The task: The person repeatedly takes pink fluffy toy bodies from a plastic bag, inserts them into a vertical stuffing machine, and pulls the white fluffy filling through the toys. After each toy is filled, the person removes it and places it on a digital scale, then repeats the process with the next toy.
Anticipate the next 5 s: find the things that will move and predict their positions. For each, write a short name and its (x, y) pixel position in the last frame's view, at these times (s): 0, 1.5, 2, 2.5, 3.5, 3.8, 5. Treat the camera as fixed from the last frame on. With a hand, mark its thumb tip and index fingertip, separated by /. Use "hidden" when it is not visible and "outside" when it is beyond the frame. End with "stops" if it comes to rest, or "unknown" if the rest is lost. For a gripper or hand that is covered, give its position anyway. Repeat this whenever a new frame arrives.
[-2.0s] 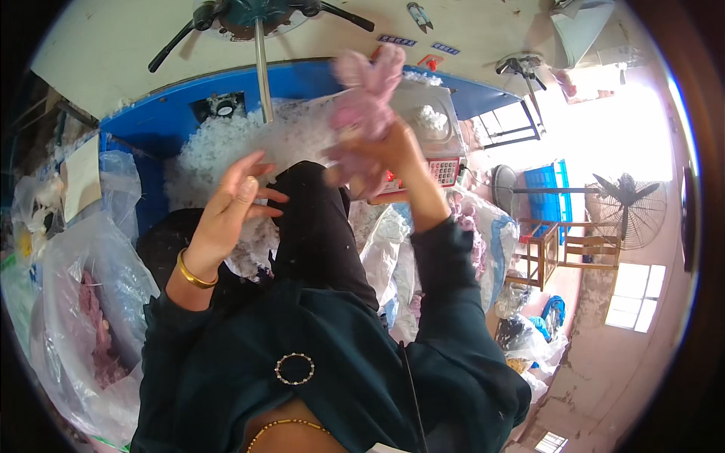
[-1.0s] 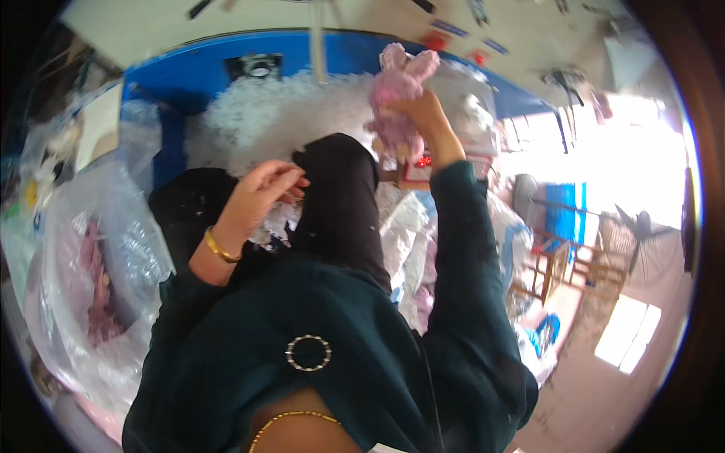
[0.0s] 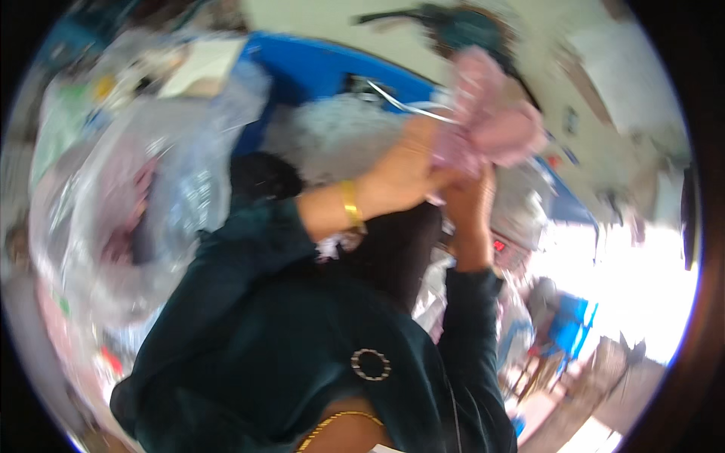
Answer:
pink plush bunny toy: hidden (403, 176) (416, 205) (431, 136) (459, 164) (468, 133) (435, 157)
left hand: (461, 178)/(453, 128) (375, 195)/(386, 179) (403, 212)/(409, 191) (435, 129)/(449, 117) (424, 152)/(433, 127) (421, 159)/(426, 149) (408, 135)/(419, 138)
right hand: (441, 167)/(447, 147) (396, 215)/(382, 170) (407, 223)/(412, 196) (448, 153)/(467, 132) (456, 139)/(470, 118) (479, 107)/(484, 107) (453, 181)/(427, 166)

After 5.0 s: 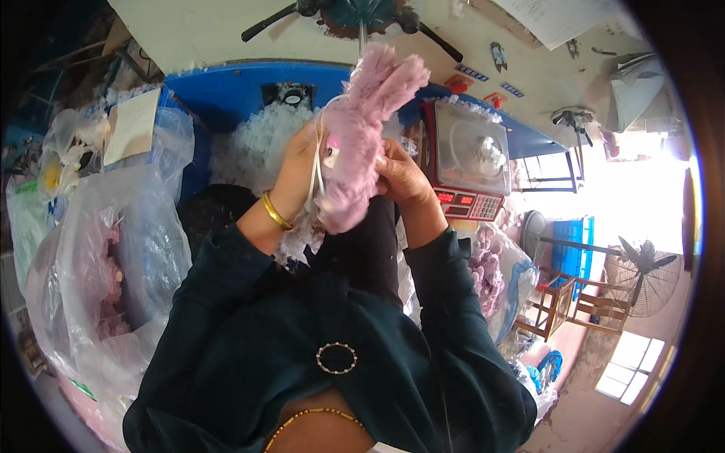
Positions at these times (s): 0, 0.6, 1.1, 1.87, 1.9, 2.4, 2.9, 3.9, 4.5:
pink plush bunny toy: (356, 138) (348, 103) (344, 116) (345, 95) (347, 94) (341, 98) (359, 77) (370, 112) (357, 89)
left hand: (324, 126)/(339, 124) (339, 86)/(361, 94) (357, 166)/(346, 136) (362, 115)/(355, 115) (363, 104)/(356, 104) (350, 98)/(353, 99) (364, 128)/(370, 105) (353, 121)/(361, 111) (371, 125)/(371, 104)
right hand: (376, 156)/(349, 150) (360, 90)/(376, 92) (363, 105)/(377, 114) (356, 66)/(362, 75) (356, 60)/(361, 69) (357, 67)/(367, 80) (370, 90)/(378, 102) (397, 108)/(395, 120) (361, 112)/(367, 95)

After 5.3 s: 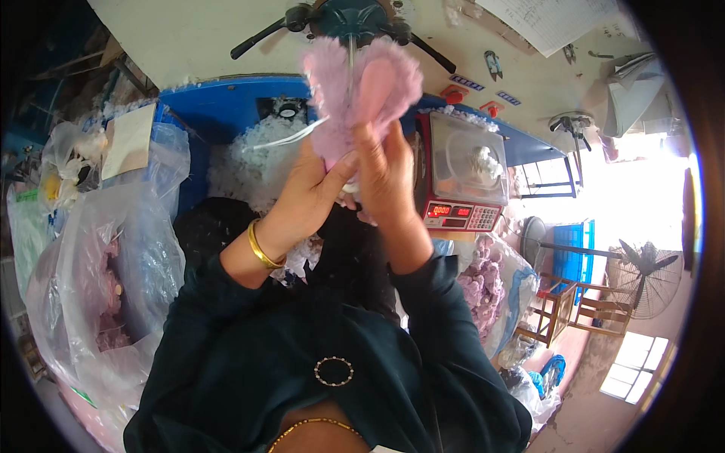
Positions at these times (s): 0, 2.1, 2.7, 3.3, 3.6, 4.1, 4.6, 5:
pink plush bunny toy: (351, 108) (360, 159) (350, 97) (366, 129) (451, 179) hidden hidden hidden
pink plush bunny toy: hidden hidden hidden hidden hidden (124, 239) (290, 218) (332, 192)
left hand: (352, 149)/(345, 115) (360, 242)/(353, 197) (349, 132)/(352, 122) (361, 189)/(362, 178) (196, 219)/(190, 216) (134, 241)/(130, 239) (285, 262)/(284, 223) (323, 216)/(325, 189)
right hand: (359, 122)/(359, 115) (352, 217)/(380, 148) (343, 78)/(352, 62) (364, 137)/(376, 109) (438, 217)/(452, 189) (408, 231)/(410, 210) (297, 208)/(299, 177) (335, 223)/(339, 177)

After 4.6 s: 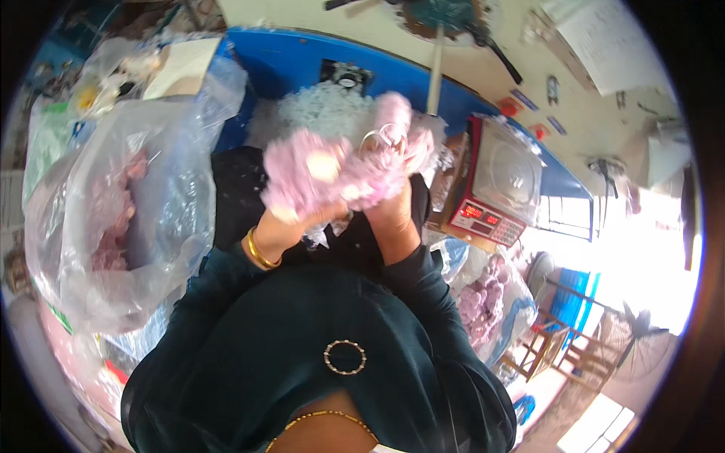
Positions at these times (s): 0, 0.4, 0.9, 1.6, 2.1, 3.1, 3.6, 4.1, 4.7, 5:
pink plush bunny toy: (346, 172) (401, 155) (394, 188) (403, 92) (418, 100) (426, 110) (415, 135) (420, 74) (409, 110) (411, 79)
left hand: (328, 215)/(343, 174) (384, 176)/(391, 152) (391, 172)/(399, 149) (410, 77)/(419, 79) (414, 69)/(422, 77) (413, 136)/(403, 108) (400, 119)/(408, 117) (410, 82)/(427, 99) (406, 109)/(407, 110) (415, 88)/(417, 100)
right hand: (354, 166)/(362, 138) (400, 183)/(413, 143) (417, 178)/(408, 154) (432, 115)/(447, 96) (445, 72)/(455, 66) (449, 69)/(451, 66) (420, 147)/(406, 136) (426, 77)/(439, 86) (423, 90)/(434, 102) (426, 57)/(435, 68)

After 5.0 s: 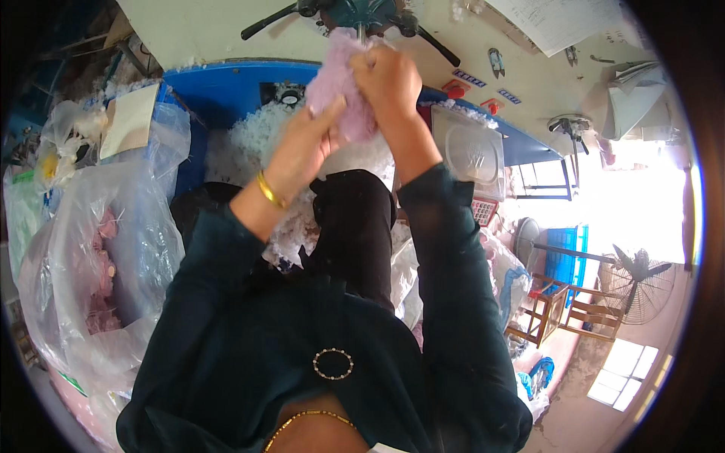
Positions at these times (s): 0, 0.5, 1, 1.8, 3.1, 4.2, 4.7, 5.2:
pink plush bunny toy: (340, 88) (345, 87) (350, 95) (342, 94) (362, 94) (411, 151) (468, 164) (399, 146)
left hand: (343, 99)/(349, 109) (356, 103)/(359, 93) (352, 133)/(357, 112) (338, 137)/(342, 103) (362, 124)/(359, 102) (340, 185)/(352, 172) (266, 187)/(275, 193) (268, 201)/(274, 202)
right hand: (354, 61)/(366, 69) (352, 56)/(362, 69) (365, 104)/(374, 114) (361, 103)/(370, 115) (369, 123)/(370, 96) (403, 177)/(417, 143) (503, 159)/(508, 168) (399, 175)/(408, 150)

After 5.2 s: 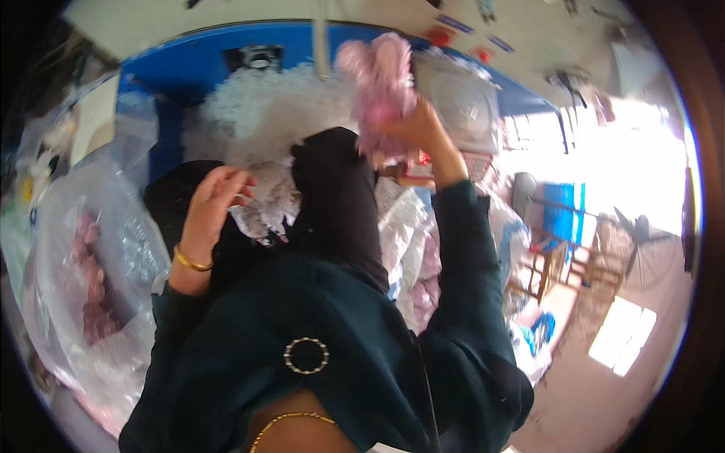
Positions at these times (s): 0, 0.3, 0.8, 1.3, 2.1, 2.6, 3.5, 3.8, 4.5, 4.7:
pink plush bunny toy: (382, 100) (335, 65) (360, 40) (400, 96) hidden hidden hidden hidden hidden hidden
pink plush bunny toy: hidden hidden hidden hidden (261, 161) (238, 139) (329, 162) (343, 77) (316, 53) (319, 75)
left hand: (239, 174)/(246, 174) (277, 178)/(277, 151) (165, 191)/(164, 189) (101, 216)/(97, 219) (193, 137)/(185, 121) (259, 151)/(265, 138) (291, 170)/(291, 150) (302, 89)/(309, 77) (297, 21)/(319, 27) (296, 62)/(310, 56)
right hand: (383, 130)/(391, 103) (317, 122)/(344, 66) (319, 78)/(361, 29) (386, 142)/(417, 97) (252, 155)/(250, 133) (288, 171)/(295, 136) (313, 189)/(298, 151) (336, 106)/(339, 87) outside (330, 26)/(350, 28)

